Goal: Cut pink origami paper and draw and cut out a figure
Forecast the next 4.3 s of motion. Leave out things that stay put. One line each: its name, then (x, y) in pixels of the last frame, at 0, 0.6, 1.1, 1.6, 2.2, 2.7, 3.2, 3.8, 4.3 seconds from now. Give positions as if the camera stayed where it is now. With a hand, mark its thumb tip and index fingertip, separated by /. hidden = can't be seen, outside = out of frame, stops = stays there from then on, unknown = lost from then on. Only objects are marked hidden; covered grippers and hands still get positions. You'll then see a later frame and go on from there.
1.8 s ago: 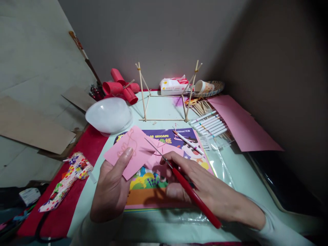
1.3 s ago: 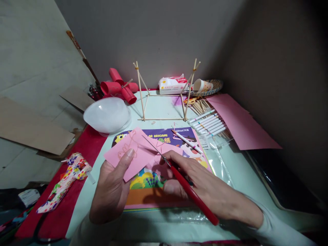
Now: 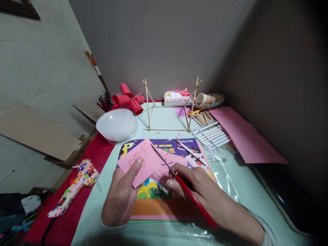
red-handled scissors: (182, 184) (184, 185) (183, 184) (184, 184) (195, 153) (186, 148) (194, 152) stops
pink paper piece with a drawn figure: (141, 161) (146, 165) (147, 166) (150, 168) (128, 161) (122, 167) (123, 168) (125, 169) (156, 194)
left hand: (146, 156)/(143, 143) (152, 160)/(145, 146) (153, 161)/(148, 147) (157, 165)/(152, 148) (132, 157)/(132, 148) (127, 162)/(127, 154) unknown
right hand: (164, 182)/(177, 189) (166, 179)/(176, 188) (164, 183)/(176, 186) (167, 180)/(174, 188) (189, 155)/(191, 152) (190, 154)/(185, 147) (157, 167)/(156, 164) (187, 175)/(178, 183) outside/(172, 187)

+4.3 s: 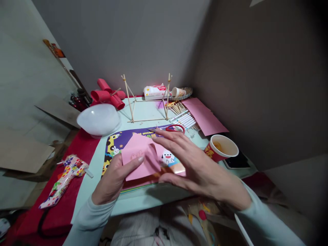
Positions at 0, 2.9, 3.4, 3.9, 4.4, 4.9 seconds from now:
pink paper piece with a drawn figure: (140, 157) (144, 167) (152, 178) (164, 165) (168, 166) (164, 162)
left hand: (147, 156)/(149, 147) (136, 174)/(141, 170) (139, 179)/(145, 185) (146, 174)/(156, 175) (147, 160)/(150, 159) (151, 168)/(158, 160)
right hand: (160, 183)/(150, 146) (156, 167)/(147, 163) (160, 172)/(152, 167) (163, 170)/(160, 150) (165, 174)/(164, 148) (158, 162)/(155, 144)

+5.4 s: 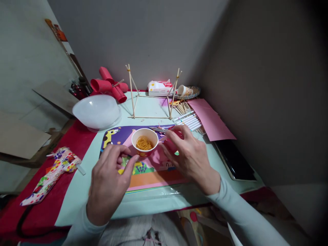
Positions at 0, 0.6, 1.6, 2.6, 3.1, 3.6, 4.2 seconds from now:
pink paper piece with a drawn figure: (169, 147) (161, 149) (161, 145) (163, 144) (165, 145) (163, 144) (162, 143)
left hand: (136, 155)/(130, 154) (149, 153)/(147, 133) (149, 151)/(144, 130) (155, 153)/(144, 125) (154, 154)/(143, 124) (156, 156)/(143, 123) (147, 156)/(137, 128)
right hand: (165, 143)/(166, 136) (151, 154)/(154, 133) (152, 155)/(158, 125) (162, 148)/(157, 126) (163, 148)/(161, 120) (158, 150)/(164, 117) (158, 150)/(159, 121)

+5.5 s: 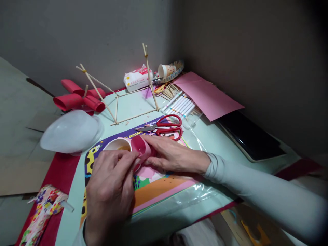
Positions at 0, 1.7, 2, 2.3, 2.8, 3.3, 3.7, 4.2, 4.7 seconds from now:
pink paper piece with a drawn figure: (140, 149) (141, 160) (143, 156) (145, 155) (145, 154) (144, 151) (142, 151) (143, 150) (145, 152)
paper cup of rubber bands: (118, 149) (118, 149) (118, 149) (118, 149) (118, 149) (118, 149) (118, 149) (118, 149) (125, 156)
right hand: (144, 164)/(137, 152) (144, 169)/(131, 147) (144, 168)/(131, 142) (142, 170)/(132, 145) (136, 170)/(131, 152) (142, 168)/(134, 139) (142, 166)/(133, 140) (143, 167)/(134, 129) (147, 162)/(131, 123)

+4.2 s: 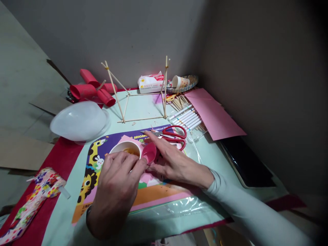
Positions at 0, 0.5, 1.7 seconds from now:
pink paper piece with a drawn figure: (149, 154) (151, 157) (154, 159)
paper cup of rubber bands: (126, 151) (133, 158) (121, 152)
left hand: (141, 166)/(146, 165) (139, 168)/(140, 145) (130, 180)/(130, 171)
right hand: (146, 170)/(144, 133) (150, 166)/(144, 128) (150, 165)/(149, 125)

